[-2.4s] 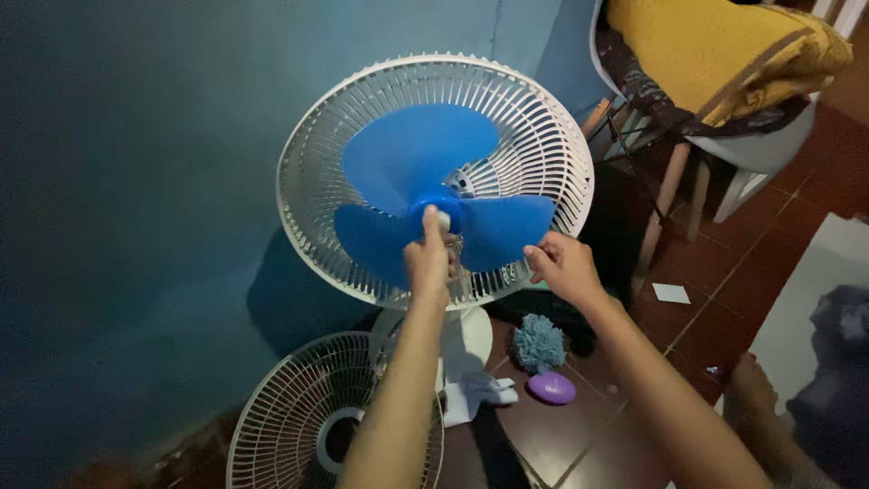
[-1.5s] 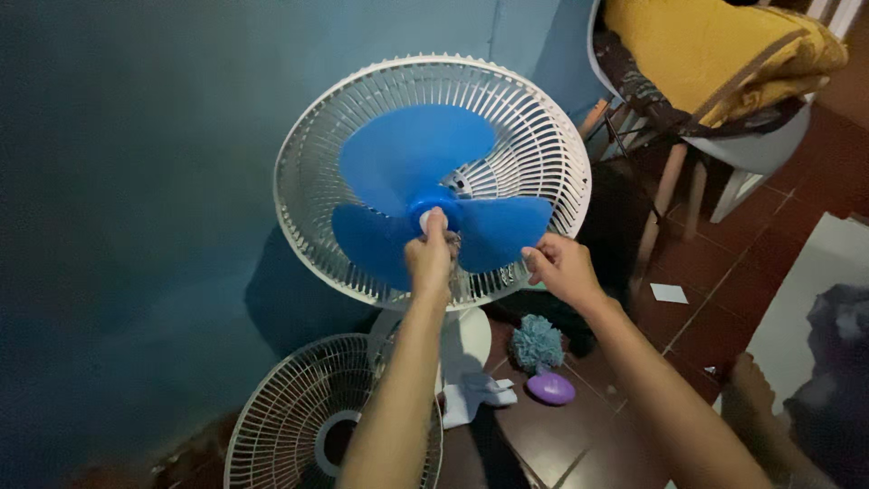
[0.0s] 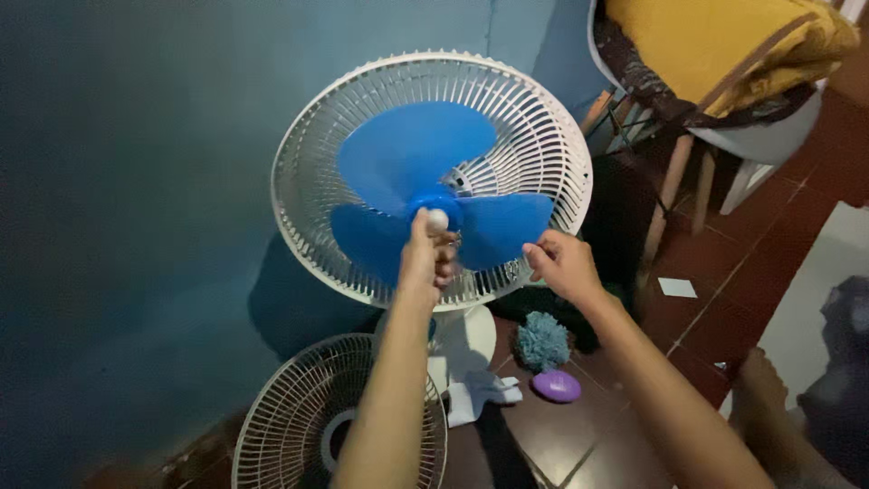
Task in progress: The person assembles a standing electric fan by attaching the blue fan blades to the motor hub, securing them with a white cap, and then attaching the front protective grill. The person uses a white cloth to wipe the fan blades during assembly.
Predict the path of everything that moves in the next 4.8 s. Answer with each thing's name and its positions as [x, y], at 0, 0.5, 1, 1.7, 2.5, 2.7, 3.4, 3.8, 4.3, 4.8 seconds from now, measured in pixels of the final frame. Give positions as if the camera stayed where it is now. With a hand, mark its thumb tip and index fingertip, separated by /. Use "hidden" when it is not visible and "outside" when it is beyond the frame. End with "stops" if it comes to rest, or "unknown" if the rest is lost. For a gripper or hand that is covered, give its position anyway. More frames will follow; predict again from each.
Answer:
left hand: [422, 215]/[451, 242] [415, 219]/[447, 239] [363, 242]/[353, 194] [340, 241]/[340, 208] [340, 246]/[341, 214] [339, 245]/[339, 214] [341, 246]/[340, 216] stops
right hand: [525, 250]/[531, 258] [529, 242]/[538, 235] [428, 215]/[450, 218] [434, 223]/[466, 213] [428, 224]/[446, 222] [433, 233]/[439, 217] [434, 224]/[433, 208] [429, 220]/[448, 216] [430, 217]/[454, 215] [421, 233]/[451, 213]

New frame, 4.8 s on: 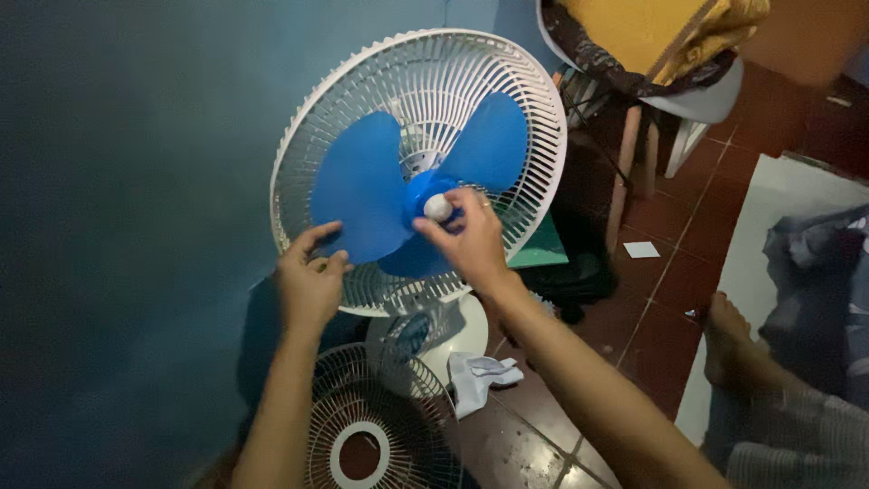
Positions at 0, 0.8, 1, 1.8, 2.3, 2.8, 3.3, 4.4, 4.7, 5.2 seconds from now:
white fan blade cap: [437, 208] [435, 203] [435, 202] [438, 198] [429, 195] [425, 194] [422, 201] stops
left hand: [343, 251]/[339, 223] [346, 253]/[340, 226] [345, 255]/[339, 227] [345, 253]/[340, 225] [346, 255]/[341, 230] [372, 247]/[341, 204] [411, 220]/[406, 165] [380, 199]/[399, 167] [380, 200]/[396, 167] [380, 207]/[394, 173]
right hand: [422, 223]/[448, 199] [425, 210]/[443, 196] [433, 224]/[429, 205] [429, 204]/[453, 191] [427, 213]/[426, 196] [434, 218]/[422, 209] [411, 226]/[441, 195] [426, 218]/[426, 195] [426, 229]/[422, 189] [436, 220]/[413, 201]

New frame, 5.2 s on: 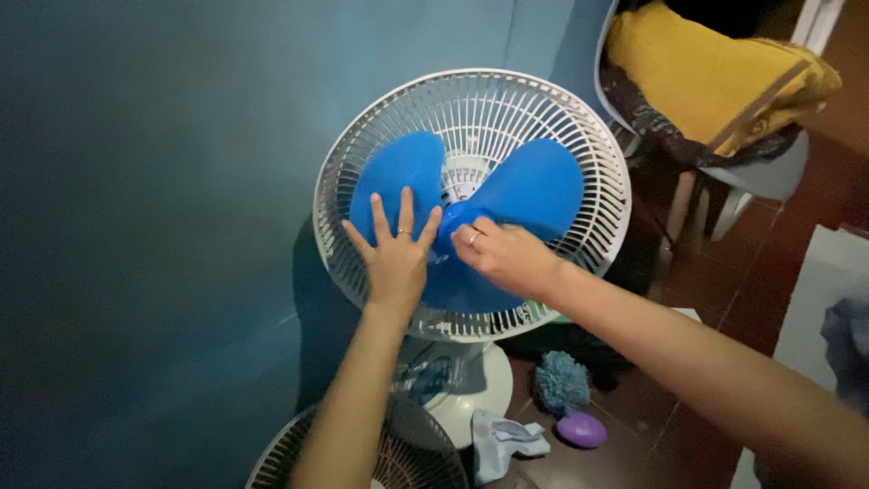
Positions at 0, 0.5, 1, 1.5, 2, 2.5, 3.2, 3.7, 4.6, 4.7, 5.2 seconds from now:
left hand: [422, 243]/[439, 210] [421, 250]/[436, 214] [423, 257]/[433, 221] [419, 265]/[426, 231] [418, 275]/[423, 236] [408, 262]/[425, 229] [401, 269]/[431, 234] [404, 281]/[416, 249] [413, 316]/[436, 276] [419, 308]/[438, 273] [428, 245]/[454, 214]
right hand: [479, 260]/[456, 239] [492, 252]/[460, 266] [481, 245]/[451, 245] [470, 228]/[465, 255] [446, 246]/[467, 236] [446, 242]/[458, 270] [479, 233]/[451, 254] [441, 245]/[465, 234] [469, 309]/[471, 251] [457, 297]/[471, 254] [484, 233]/[456, 255]

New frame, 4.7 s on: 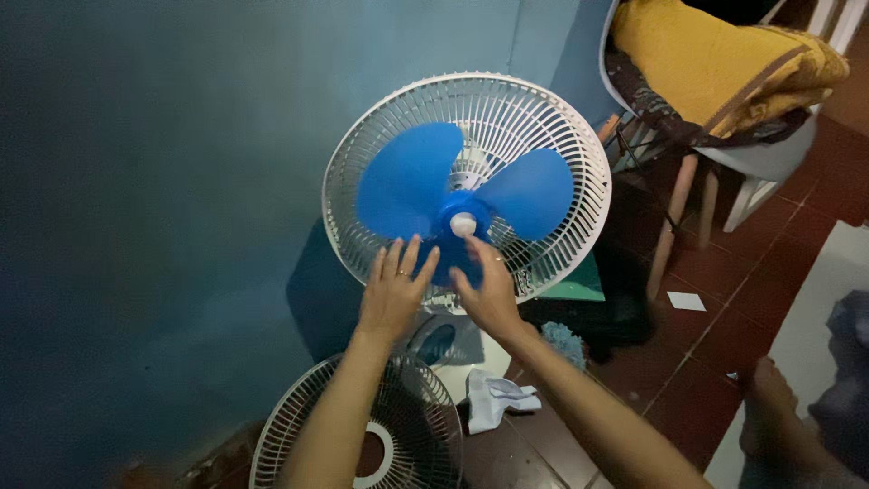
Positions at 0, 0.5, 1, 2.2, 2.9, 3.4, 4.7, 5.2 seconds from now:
white fan blade cap: [463, 224] [467, 223] [479, 212] [477, 227] stops
blue fan blades: [462, 212] [469, 209] [478, 198] [475, 214] stops
white front fan grill: [360, 447] [360, 447] [360, 447] [360, 447] [360, 447] [359, 452] [429, 419] [437, 396]
white cloth: [496, 398] [496, 398] [496, 398] [496, 398] [496, 398] [496, 398] [538, 437] [537, 434]
left hand: [417, 279]/[436, 248] [429, 222]/[455, 195] [440, 215]/[465, 185] [419, 254]/[444, 223] [410, 400]/[435, 373] [382, 416]/[392, 391] [456, 313]/[428, 329] [457, 312]/[432, 328]
right hand: [453, 271]/[468, 232] [485, 215]/[457, 234] [486, 202]/[471, 229] [475, 248]/[494, 230] [464, 416]/[435, 380] [461, 442]/[456, 428] [491, 286]/[489, 263] [491, 273]/[493, 207]

